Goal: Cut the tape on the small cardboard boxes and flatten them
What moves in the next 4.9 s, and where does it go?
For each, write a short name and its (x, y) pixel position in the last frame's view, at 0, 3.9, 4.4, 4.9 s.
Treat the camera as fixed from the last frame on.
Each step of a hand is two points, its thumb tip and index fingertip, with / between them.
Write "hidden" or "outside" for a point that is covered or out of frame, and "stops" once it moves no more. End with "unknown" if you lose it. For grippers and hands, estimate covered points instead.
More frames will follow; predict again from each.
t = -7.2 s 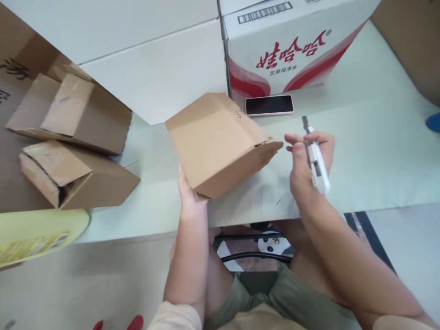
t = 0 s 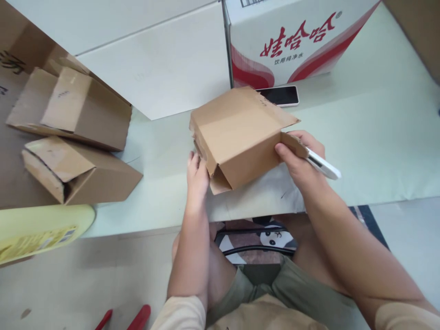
white utility knife: (318, 162) hidden hidden (331, 137)
small brown cardboard box with torn flaps: (241, 136) hidden hidden (235, 166)

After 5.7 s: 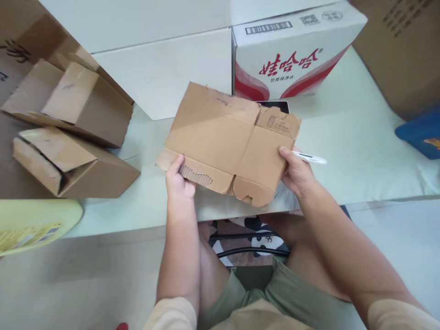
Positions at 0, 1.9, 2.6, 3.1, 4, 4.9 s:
white utility knife: (307, 158) (297, 124) (45, 126) (127, 134) (234, 139) (282, 169)
small brown cardboard box with torn flaps: (230, 142) (352, 72) stops
small taped brown cardboard box: (72, 165) (72, 165) (108, 159) (168, 162) (219, 160) (233, 156)
open brown cardboard box with notched flaps: (72, 103) (72, 103) (72, 103) (116, 123) (143, 123) (143, 123)
left hand: (182, 153)/(177, 147) (165, 161)/(174, 169) (135, 175)/(140, 180) (220, 189)/(218, 199) (177, 192)/(163, 155) (228, 193)/(223, 164)
right hand: (276, 149)/(278, 149) (269, 131)/(263, 129) (66, 141)/(54, 127) (125, 137)/(137, 133) (237, 136)/(219, 134) (261, 171)/(254, 149)

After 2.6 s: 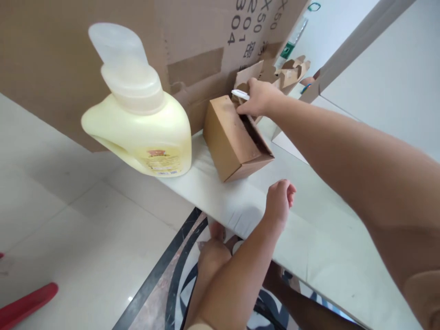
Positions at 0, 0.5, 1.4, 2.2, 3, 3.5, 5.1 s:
white utility knife: (241, 94) (307, 152) (425, 237) (405, 277) outside outside (413, 308)
small taped brown cardboard box: (236, 139) (304, 189) (360, 227) (354, 227) (368, 246) (375, 260) (367, 230)
open brown cardboard box with notched flaps: (249, 81) (275, 127) (300, 146) stops
left hand: (289, 183)/(293, 191) (350, 253)/(341, 259) (439, 270)/(414, 222) (378, 270)/(362, 234) (337, 233)/(321, 235) (396, 289)/(393, 274) (388, 286)/(371, 244)
right hand: (238, 111)/(242, 97) (313, 156)/(309, 155) (437, 240)/(406, 221) (379, 262)/(375, 237) outside outside (394, 289)/(391, 279)

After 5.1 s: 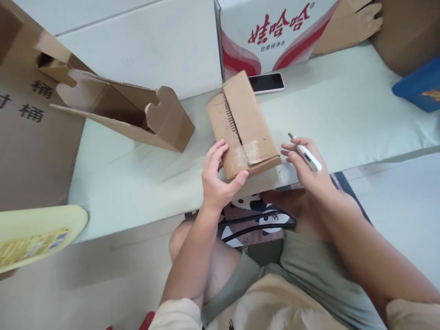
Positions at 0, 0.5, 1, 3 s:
white utility knife: (306, 155) (283, 146) (283, 141) (364, 155)
small taped brown cardboard box: (242, 126) (237, 116) (243, 106) (246, 116)
left hand: (248, 173)/(230, 147) (208, 145)/(202, 133) (208, 138)/(213, 139) (276, 157)/(282, 160)
right hand: (287, 153)/(289, 144) (263, 150)/(269, 131) (256, 149)/(271, 129) (290, 157)/(292, 140)

